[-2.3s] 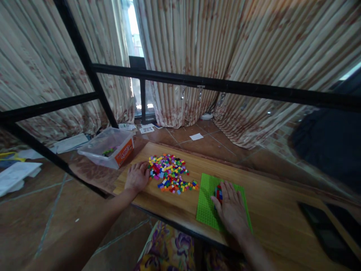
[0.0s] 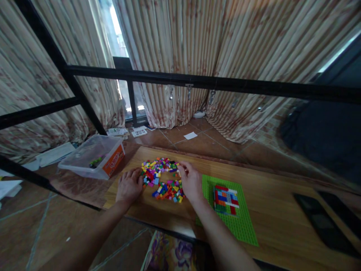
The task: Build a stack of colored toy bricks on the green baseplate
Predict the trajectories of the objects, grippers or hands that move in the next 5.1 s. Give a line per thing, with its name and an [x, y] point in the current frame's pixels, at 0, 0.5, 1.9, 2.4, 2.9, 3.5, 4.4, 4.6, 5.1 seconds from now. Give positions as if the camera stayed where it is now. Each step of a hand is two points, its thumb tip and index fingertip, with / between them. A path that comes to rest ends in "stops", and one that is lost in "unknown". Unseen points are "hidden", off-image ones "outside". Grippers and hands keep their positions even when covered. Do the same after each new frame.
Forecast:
yellow toy brick: [186, 170] [239, 212] [232, 192] [242, 199] [228, 192] stops
right hand: [180, 167]/[178, 165] [234, 211]/[232, 203] [229, 194]/[232, 191] [236, 195]/[231, 190] [233, 193]/[227, 188] [229, 187]/[226, 186] [227, 186]/[225, 189] [227, 187]/[224, 189] [236, 186]/[228, 185]

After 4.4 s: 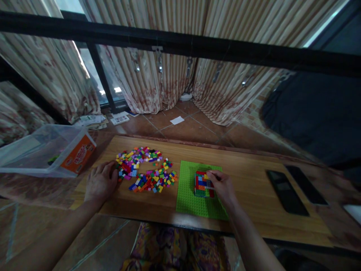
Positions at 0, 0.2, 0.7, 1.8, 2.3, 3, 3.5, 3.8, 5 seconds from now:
left hand: [116, 170]/[115, 163] [116, 170]/[115, 163] [106, 168]/[107, 162] [203, 174]/[204, 172] [204, 174]/[206, 173] [204, 175]/[206, 175] [188, 172]/[190, 170] [116, 183]/[118, 178] [119, 185]/[123, 178]
right hand: [207, 172]/[205, 174] [207, 172]/[205, 174] [215, 171]/[209, 170] [217, 175]/[211, 171] [213, 174]/[209, 172] [213, 174]/[208, 173] [244, 176]/[234, 173] [207, 197]/[202, 192] [168, 170]/[164, 165]

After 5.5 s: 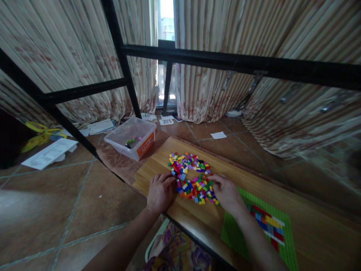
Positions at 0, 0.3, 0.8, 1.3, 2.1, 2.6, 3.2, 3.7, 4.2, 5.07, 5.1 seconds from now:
left hand: [170, 183]/[176, 180] [169, 181]/[175, 177] [179, 155]/[180, 152] [179, 158]/[183, 155] [190, 178]/[186, 166] [231, 206]/[233, 192] [255, 214]/[258, 209] [255, 213]/[256, 213] [250, 206]/[252, 202] [256, 206]/[260, 208] [256, 206]/[260, 208]
right hand: [215, 183]/[206, 179] [202, 160]/[200, 157] [195, 175]/[190, 175] [183, 179]/[184, 176] [255, 213]/[252, 204] [264, 216]/[255, 196] [275, 216]/[276, 206] [270, 217]/[261, 211] [278, 215]/[274, 208] [264, 210]/[262, 202] [265, 210]/[263, 203]

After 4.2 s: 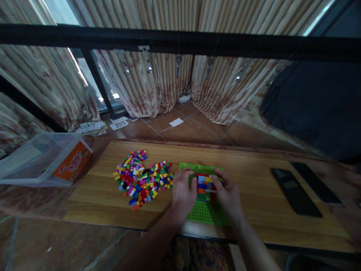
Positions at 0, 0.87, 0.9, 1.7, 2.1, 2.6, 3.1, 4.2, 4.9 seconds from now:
lavender toy brick: hidden hidden hidden hidden hidden hidden [137, 170] [216, 181] [216, 180]
left hand: [193, 178]/[195, 174] [199, 175]/[203, 175] [199, 175]/[203, 175] [106, 185]/[103, 179] [116, 188]/[117, 181] [116, 189]/[119, 180] [116, 189]/[119, 181] [116, 186]/[116, 178] [116, 185]/[116, 179]
right hand: [212, 175]/[212, 170] [205, 176]/[205, 170] [205, 176]/[205, 170] [215, 209]/[211, 203] [166, 194]/[162, 192] [145, 166]/[143, 166] [138, 171]/[136, 170] [219, 183]/[218, 179] [222, 178]/[219, 175]

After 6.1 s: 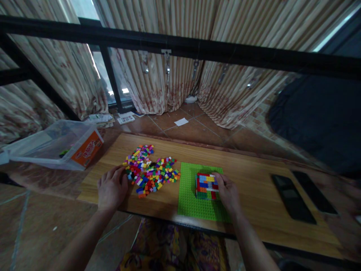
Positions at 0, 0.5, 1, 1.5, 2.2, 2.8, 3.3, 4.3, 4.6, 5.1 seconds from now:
left hand: [125, 175]/[125, 168] [125, 175]/[125, 168] [125, 175]/[125, 169] [125, 176]/[126, 170] [126, 177]/[128, 170] [126, 177]/[127, 171] [125, 177]/[128, 170] [146, 199]/[148, 187] [150, 197]/[152, 189] [152, 195]/[154, 195]
right hand: [216, 175]/[211, 177] [216, 176]/[210, 177] [235, 176]/[224, 174] [198, 204]/[194, 196] [154, 189]/[149, 185] [148, 189]/[146, 186] [158, 188]/[155, 188] [154, 190]/[153, 188] [154, 193]/[152, 192] [153, 195]/[153, 195]

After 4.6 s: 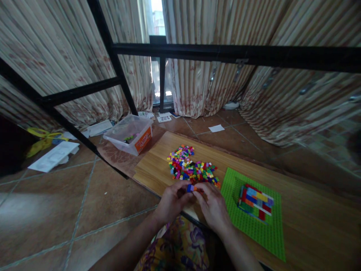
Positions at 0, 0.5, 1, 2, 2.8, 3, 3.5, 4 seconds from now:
dark blue toy brick: [190, 188] [197, 192] [193, 189] [198, 189] [240, 196] [246, 189] [247, 189] [247, 192]
small orange toy brick: [195, 188] [200, 192] [205, 186] hidden hidden hidden hidden hidden
left hand: [193, 194]/[195, 187] [200, 193]/[199, 194] [197, 191]/[196, 189] [203, 193]/[198, 188] [236, 199]/[233, 195] [236, 194]/[241, 189] [241, 196]/[247, 189] [242, 198]/[249, 189]
right hand: [196, 192]/[193, 190] [200, 193]/[198, 193] [209, 184]/[206, 183] [212, 188]/[209, 186] [240, 200]/[237, 193] [248, 192]/[245, 186] [249, 190]/[246, 185] [248, 185]/[244, 183]

